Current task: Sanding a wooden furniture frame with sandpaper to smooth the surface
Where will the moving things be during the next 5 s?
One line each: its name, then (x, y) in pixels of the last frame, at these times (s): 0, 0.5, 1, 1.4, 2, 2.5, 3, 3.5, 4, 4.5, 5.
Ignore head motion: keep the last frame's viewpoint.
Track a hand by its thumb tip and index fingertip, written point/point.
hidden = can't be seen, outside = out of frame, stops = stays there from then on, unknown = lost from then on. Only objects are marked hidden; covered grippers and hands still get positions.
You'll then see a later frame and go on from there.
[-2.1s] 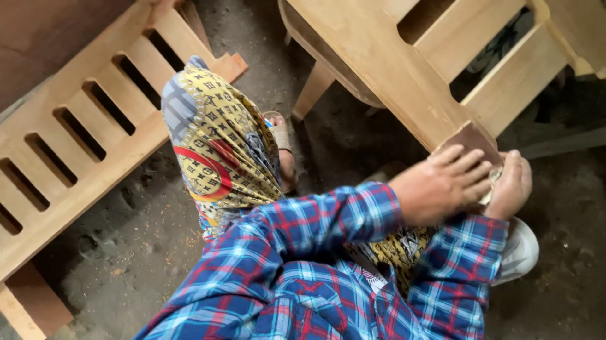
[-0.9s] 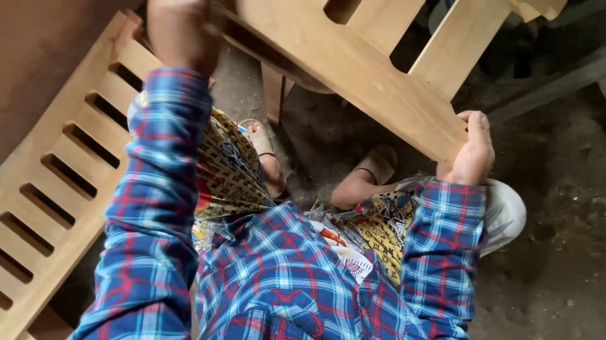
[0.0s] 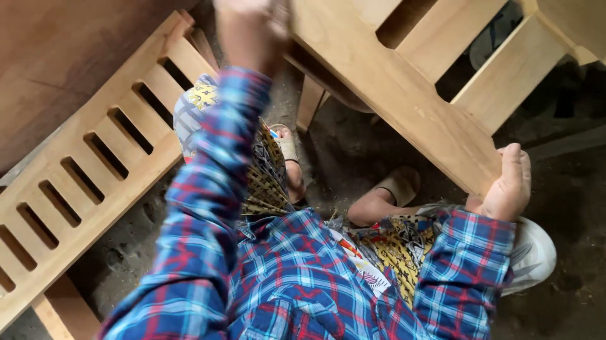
wooden frame with four slats: (409, 14) (408, 23) (407, 12) outside (419, 14) (404, 17) (399, 11) (389, 9) (377, 8) (383, 15) (397, 29)
folded reddish-brown sandpaper: hidden (350, 35) (440, 125) (394, 112) (483, 141) (470, 123) (445, 99) (313, 91) (469, 100) (517, 119) (331, 104)
left hand: (283, 17)/(281, 26) (347, 47)/(360, 30) (462, 189)/(468, 152) (370, 73)/(383, 56) unknown
right hand: (515, 145)/(499, 159) (512, 148)/(498, 160) (528, 148)/(529, 155) (409, 112)/(427, 90) (481, 149)/(503, 126) (450, 124)/(475, 103) (428, 112)/(444, 87) (306, 119)/(311, 86) (451, 106)/(461, 85) (495, 123)/(498, 108) (329, 127)/(328, 105)

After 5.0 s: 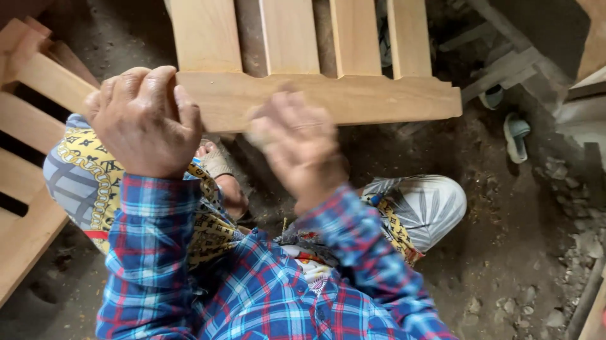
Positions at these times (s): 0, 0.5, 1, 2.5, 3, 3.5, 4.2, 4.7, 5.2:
folded reddish-brown sandpaper: (273, 115) (361, 95) (449, 95) (448, 101) (386, 94) (415, 93) (449, 107) (438, 98) (346, 105)
left hand: (178, 93)/(174, 75) (180, 90)/(176, 73) (176, 90)/(169, 74) (392, 169)/(392, 114) (224, 91)/(187, 53) (212, 91)/(183, 50) (279, 26)/outside (302, 20)/outside (283, 61)/(273, 17)
right hand: (275, 139)/(271, 117) (351, 102)/(360, 89) (441, 99)/(443, 84) (437, 110)/(442, 94) (375, 104)/(375, 86) (401, 98)/(399, 85) (441, 113)/(446, 98) (424, 102)/(430, 89) (341, 126)/(338, 106)

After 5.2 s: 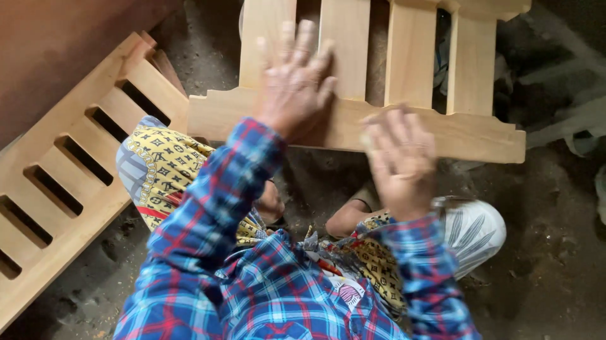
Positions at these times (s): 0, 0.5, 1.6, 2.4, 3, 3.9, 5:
wooden frame with four slats: (377, 53) (360, 49) (358, 52) (346, 56) (327, 64) (344, 58) (361, 48)
folded reddish-brown sandpaper: (386, 127) (326, 119) (335, 127) (304, 144) (312, 147) (339, 142) (494, 98)
left hand: (331, 80)/(327, 40) (237, 72)/(221, 64) (235, 75)/(227, 93) (274, 162)/(247, 113) (234, 154)/(225, 120) (256, 152)/(263, 139) (373, 158)/(397, 122)
right hand: (378, 148)/(378, 128) (317, 137)/(313, 125) (323, 162)/(327, 128) (294, 184)/(290, 154) (322, 174)/(309, 149) (340, 158)/(331, 150) (474, 110)/(505, 81)

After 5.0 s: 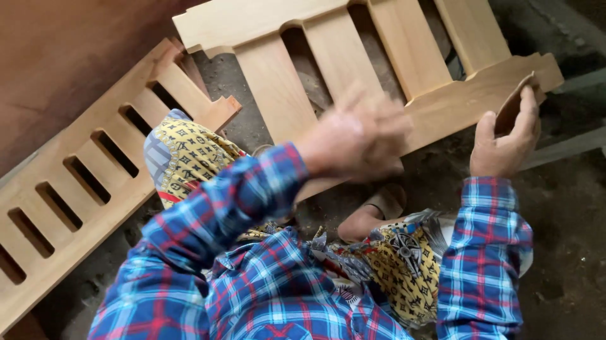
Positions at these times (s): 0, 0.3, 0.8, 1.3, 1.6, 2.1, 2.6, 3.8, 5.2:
wooden frame with four slats: (377, 55) (369, 47) (364, 35) (360, 31) (352, 28) (357, 38) (345, 38) (336, 36) (369, 37)
folded reddish-brown sandpaper: (513, 106) (458, 139) (382, 153) (409, 162) (389, 126) (416, 110) (440, 52) (449, 142) (344, 158)
left hand: (382, 162)/(408, 126) (254, 21)/outside (264, 8)/outside (257, 7)/outside (250, 75)/(218, 27) (265, 126)/(266, 150) (360, 197)/(350, 201) (256, 159)/(249, 133) (357, 190)/(368, 177)
right hand: (492, 117)/(525, 88) (443, 147)/(468, 129) (371, 167)/(391, 144) (397, 183)/(424, 169) (380, 158)/(387, 136) (393, 129)/(410, 105) (446, 84)/(436, 50) (439, 162)/(461, 140) (343, 207)/(381, 174)

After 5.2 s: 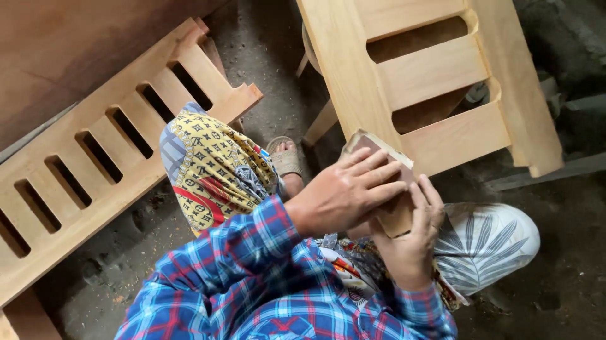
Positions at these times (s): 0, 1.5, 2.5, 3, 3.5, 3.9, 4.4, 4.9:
folded reddish-brown sandpaper: (377, 165) (388, 128) (393, 128) (395, 128) (402, 129) (286, 16) (436, 181) (382, 106)
left hand: (388, 199)/(400, 187) (386, 152)/(400, 130) outside/(236, 4) (390, 143)/(413, 136) (401, 156)/(414, 133) (307, 40)/(318, 24) (434, 207)/(453, 188) (378, 141)/(407, 123)
right hand: (368, 214)/(412, 185) (410, 177)/(452, 152) (422, 187)/(451, 156) (415, 175)/(457, 154) (433, 177)/(463, 151) (425, 184)/(467, 155) (437, 195)/(476, 171) (436, 196)/(479, 173)

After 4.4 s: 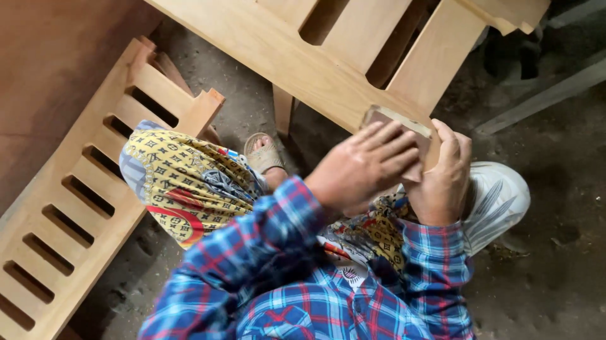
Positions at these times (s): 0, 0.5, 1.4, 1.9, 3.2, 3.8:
wooden frame with four slats: (336, 9) (333, 13) outside outside outside outside
folded reddish-brown sandpaper: (396, 142) (317, 80) (343, 89) (337, 93) outside outside
left hand: (400, 169)/(413, 146) (325, 116)/(346, 91) (374, 120)/(366, 89) (280, 94)/(272, 59) (223, 77)/(216, 93) (225, 77)/(220, 92)
right hand: (406, 156)/(435, 122) (401, 157)/(436, 124) (448, 87)/(459, 46) (348, 88)/(343, 61) (470, 10)/outside (481, 5)/outside

